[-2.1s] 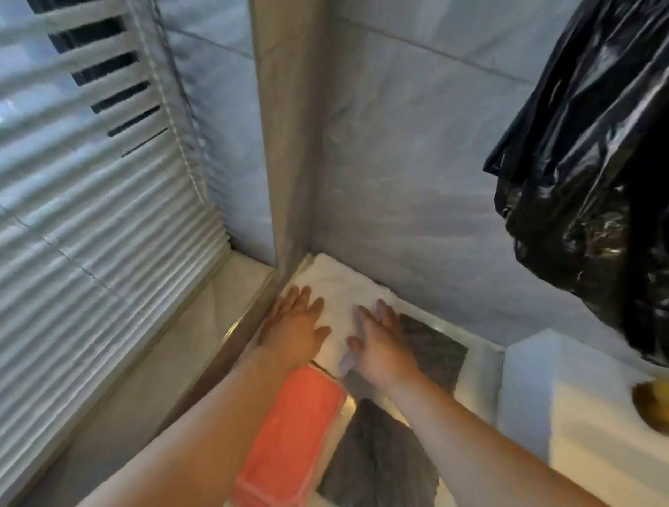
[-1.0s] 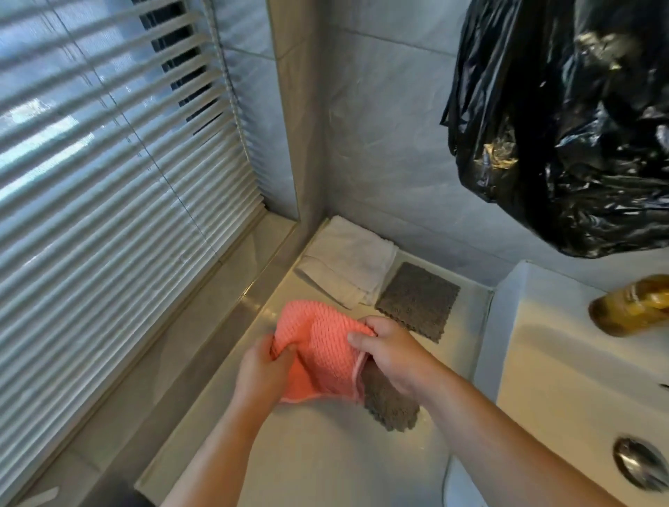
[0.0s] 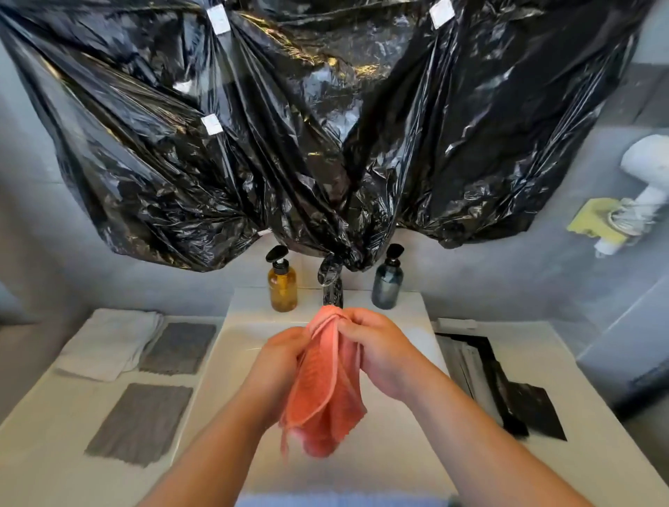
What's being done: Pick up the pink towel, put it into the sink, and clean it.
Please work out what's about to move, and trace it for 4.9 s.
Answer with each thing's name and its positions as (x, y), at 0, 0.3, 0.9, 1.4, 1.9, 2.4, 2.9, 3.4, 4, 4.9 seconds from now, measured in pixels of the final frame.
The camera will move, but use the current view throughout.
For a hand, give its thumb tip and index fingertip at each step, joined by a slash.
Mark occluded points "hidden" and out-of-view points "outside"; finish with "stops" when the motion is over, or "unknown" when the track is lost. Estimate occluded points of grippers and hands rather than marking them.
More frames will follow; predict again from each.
pink towel: (325, 382) (339, 371) (329, 370) (371, 411) (319, 382) (335, 418) (327, 413) (318, 407) stops
amber soap pump bottle: (282, 285) (282, 285) (282, 285) (282, 285) (282, 285) (282, 285) (282, 285) (282, 285) (283, 281) (326, 405)
left hand: (315, 333)/(329, 347) (298, 315)/(307, 323) (304, 254)/(301, 277) (332, 347)/(332, 357) (275, 312)/(286, 320) (266, 354)/(263, 356) (296, 423)/(278, 369) (328, 283)/(325, 273) (300, 288)/(278, 271) (343, 426)/(338, 400)
right hand: (334, 323)/(328, 329) (345, 306)/(353, 317) (380, 365)/(375, 374) (333, 315)/(343, 321) (371, 389)/(378, 414) (394, 367)/(397, 372) (362, 423)/(362, 378) (335, 293)/(334, 302) (355, 325)/(351, 330) (306, 345)/(306, 332)

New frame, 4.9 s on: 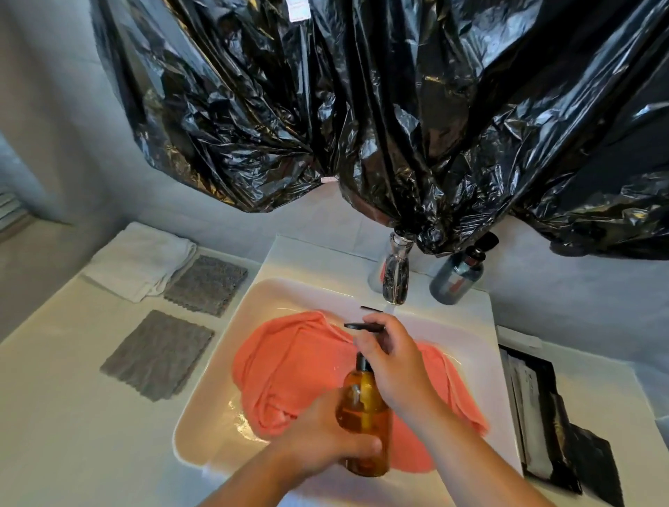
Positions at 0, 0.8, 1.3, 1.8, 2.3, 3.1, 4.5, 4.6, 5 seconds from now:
pink towel: (329, 378) (329, 378) (329, 378) (329, 378) (329, 378) (354, 402) (328, 407) (333, 413) (349, 373)
amber soap pump bottle: (365, 415) (354, 414) (458, 459) (451, 455) (344, 305) (329, 246) stops
left hand: (383, 450)/(377, 407) (369, 442)/(365, 396) (467, 483)/(465, 471) (468, 487)/(461, 455) (355, 336)/(348, 315) (346, 267)/(320, 242) (331, 379)/(319, 370) (339, 376)/(330, 379) (331, 366)/(329, 365)
right hand: (354, 334)/(357, 318) (334, 358)/(333, 330) (451, 394)/(464, 368) (445, 395)/(460, 365) (427, 379)/(422, 358) (439, 382)/(441, 379) (365, 408)/(368, 417) (378, 406)/(375, 407) (395, 391)/(383, 398)

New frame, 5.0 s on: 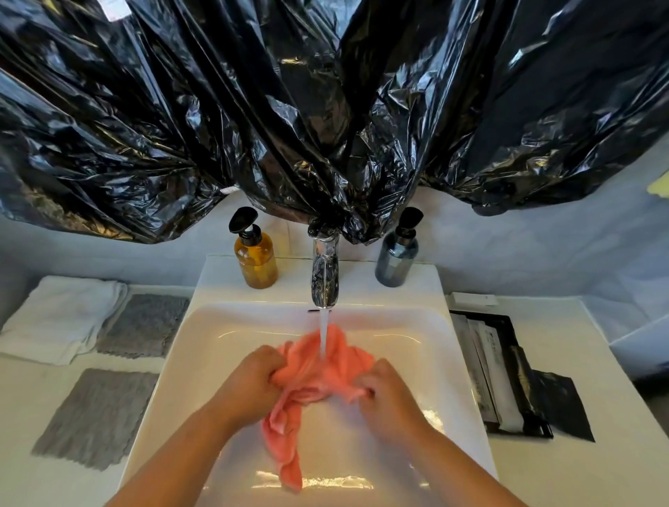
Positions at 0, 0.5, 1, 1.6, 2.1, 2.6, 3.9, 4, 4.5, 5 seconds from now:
pink towel: (316, 378) (311, 404) (326, 360) (319, 367) (325, 355) (329, 340) (309, 361) (312, 361) (314, 336) (306, 347)
left hand: (282, 384)/(281, 383) (299, 387)/(288, 388) (316, 323)/(325, 336) (294, 340)/(315, 341) (316, 324)/(322, 336) (315, 338)/(321, 356) (302, 307)/(318, 332) (317, 318)/(324, 331) (309, 338)/(321, 337) (323, 321)/(324, 334)
right hand: (354, 391)/(343, 401) (335, 420)/(333, 386) (337, 345)/(324, 364) (337, 359)/(312, 370) (330, 350)/(330, 343) (354, 329)/(344, 327) (334, 341)/(329, 352) (337, 333)/(332, 350) (344, 312)/(348, 316) (336, 310)/(325, 334)

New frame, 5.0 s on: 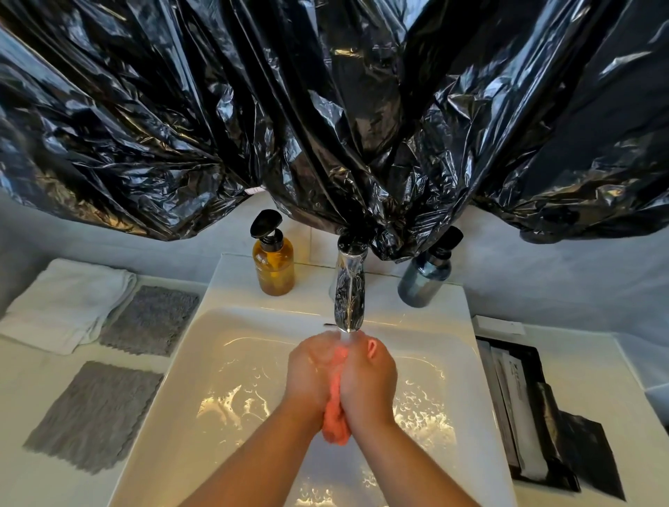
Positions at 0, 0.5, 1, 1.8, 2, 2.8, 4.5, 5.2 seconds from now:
pink towel: (336, 392) (353, 376) (331, 382) (332, 369) (336, 385) (333, 376) (339, 371) (332, 375)
left hand: (342, 343)/(344, 359) (368, 385)/(340, 345) (316, 336)/(323, 353) (311, 350)/(324, 365) (320, 320)/(339, 338) (324, 328)/(328, 343) (333, 333)/(343, 349) (325, 347)/(322, 361)
right hand: (357, 331)/(344, 357) (360, 356)/(351, 351) (331, 371)/(339, 360) (348, 369)/(333, 350) (344, 367)/(339, 364) (340, 355)/(338, 346) (350, 333)/(343, 334) (352, 332)/(338, 335)

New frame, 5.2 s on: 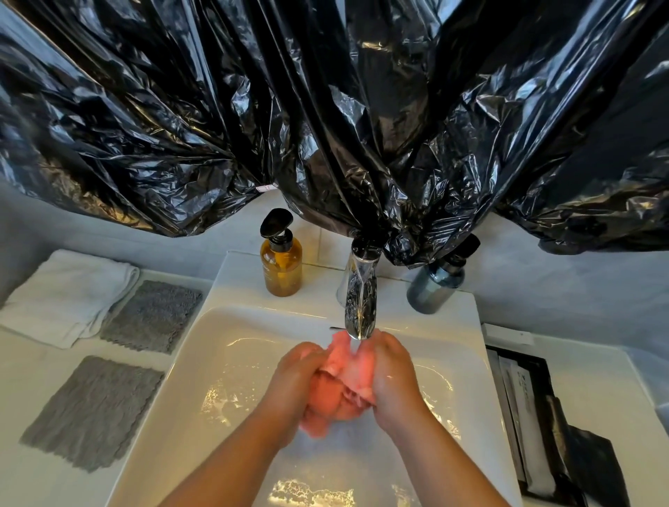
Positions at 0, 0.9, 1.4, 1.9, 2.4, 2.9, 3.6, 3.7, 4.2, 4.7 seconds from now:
pink towel: (340, 382) (345, 380) (344, 380) (350, 381) (338, 393) (331, 356) (346, 378) (353, 381) (358, 388) (356, 376)
left hand: (333, 353)/(329, 367) (343, 344)/(332, 376) (346, 339)/(351, 358) (323, 397)/(288, 395) (329, 408)/(312, 367) (303, 324)/(334, 315) (339, 338)/(358, 355) (354, 375)/(357, 382) (338, 343)/(338, 345) (345, 359)/(331, 376)
right hand: (361, 338)/(347, 340) (361, 344)/(354, 342) (341, 333)/(345, 351) (420, 331)/(383, 350) (356, 390)/(350, 383) (308, 442)/(317, 396) (356, 337)/(344, 350) (356, 335)/(345, 342) (378, 352)/(354, 373) (366, 337)/(363, 336)

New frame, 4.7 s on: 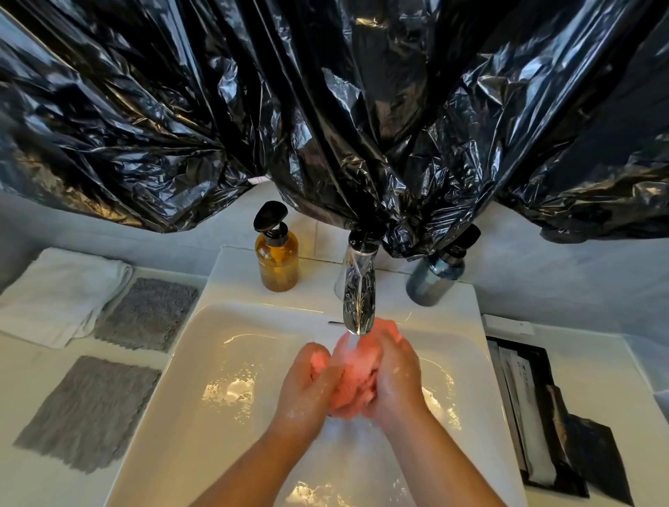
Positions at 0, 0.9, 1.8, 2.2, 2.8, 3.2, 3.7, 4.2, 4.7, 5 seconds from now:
pink towel: (355, 371) (341, 400) (333, 357) (349, 376) (330, 403) (360, 374) (315, 350) (327, 361) (314, 358) (317, 371)
left hand: (344, 355)/(330, 372) (350, 340)/(348, 350) (344, 324)/(353, 325) (348, 334)/(355, 347) (348, 347)/(341, 358) (348, 360)/(344, 352) (254, 328)/(262, 310) (305, 337)/(304, 328) (325, 330)/(327, 317) (334, 331)/(346, 332)
right hand: (365, 331)/(362, 330) (343, 326)/(342, 351) (343, 331)/(341, 347) (351, 338)/(358, 341) (336, 328)/(340, 351) (382, 346)/(369, 340) (388, 315)/(362, 318) (355, 339)/(335, 332) (360, 333)/(340, 335) (351, 337)/(327, 336)

